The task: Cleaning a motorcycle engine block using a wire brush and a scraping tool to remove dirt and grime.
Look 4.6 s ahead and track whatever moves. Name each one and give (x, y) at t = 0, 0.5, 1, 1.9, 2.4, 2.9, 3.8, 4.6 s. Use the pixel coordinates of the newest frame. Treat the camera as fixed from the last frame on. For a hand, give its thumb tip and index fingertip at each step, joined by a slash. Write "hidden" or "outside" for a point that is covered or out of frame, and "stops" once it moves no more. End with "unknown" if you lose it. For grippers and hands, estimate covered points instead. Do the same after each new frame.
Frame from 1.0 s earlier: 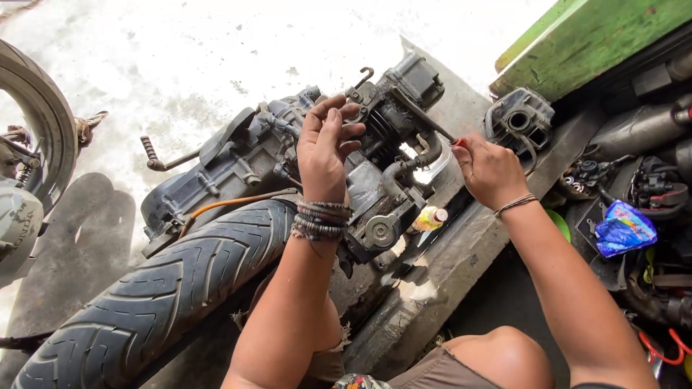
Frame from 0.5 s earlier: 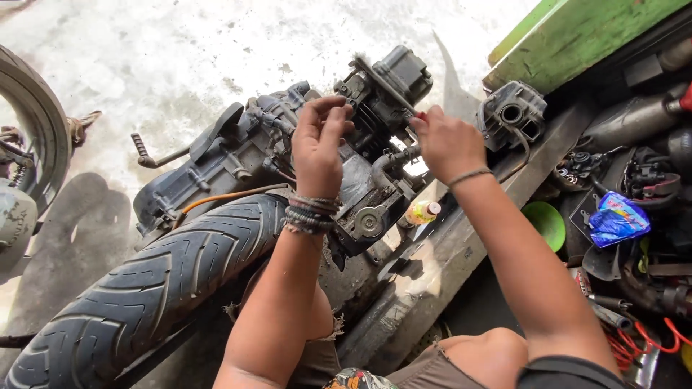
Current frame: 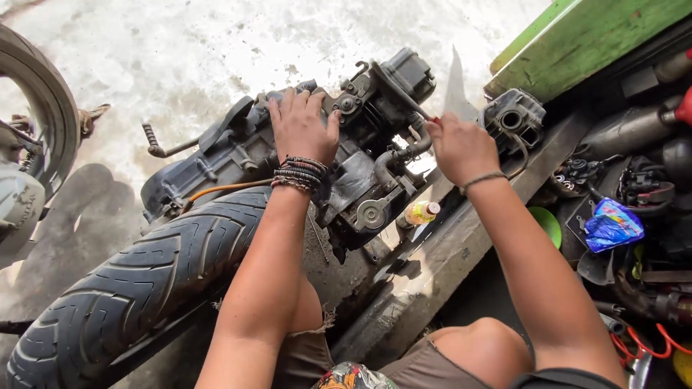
wire brush with red handle: (411, 103) (416, 114) (470, 119) (482, 129) (471, 126) (464, 124) (448, 135) (424, 121)
left hand: (338, 113)/(321, 97) (356, 110)/(335, 104) (365, 122)/(357, 94) (381, 126)/(393, 103) (384, 121)/(394, 100) (382, 109)/(394, 93) (378, 123)/(393, 100) (355, 135)/(349, 110)
right hand: (424, 126)/(441, 137) (430, 139)/(448, 150) (488, 140)/(464, 163) (501, 153)/(481, 174) (492, 151)/(470, 172) (487, 149)/(468, 170) (476, 160)/(473, 158) (452, 145)/(467, 148)

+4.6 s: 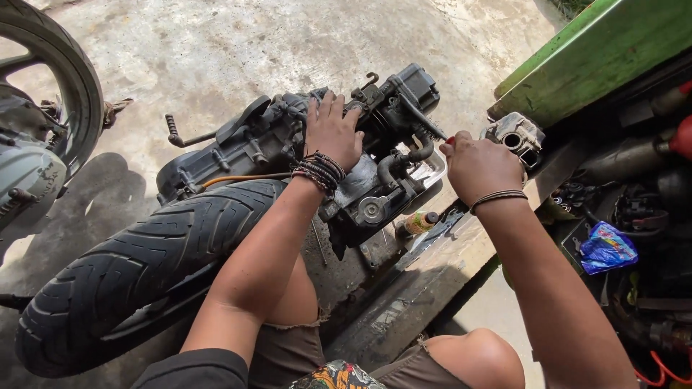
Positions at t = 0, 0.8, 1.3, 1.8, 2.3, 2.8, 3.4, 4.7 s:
wire brush with red handle: (426, 121) (429, 123) (426, 123) (422, 129) (419, 127) (426, 141) (442, 128) (511, 167)
left hand: (360, 132)/(356, 109) (373, 135)/(364, 113) (371, 135)/(362, 110) (370, 137)/(362, 111) (369, 136)/(362, 109) (369, 141)/(363, 115) (370, 143)/(362, 115) (408, 119)/(403, 110)
right hand: (451, 144)/(465, 149) (440, 152)/(458, 162) (439, 146)/(458, 159) (430, 152)/(448, 163) (430, 150)/(447, 160) (435, 160)/(451, 170) (459, 153)/(465, 163) (519, 200)/(505, 214)

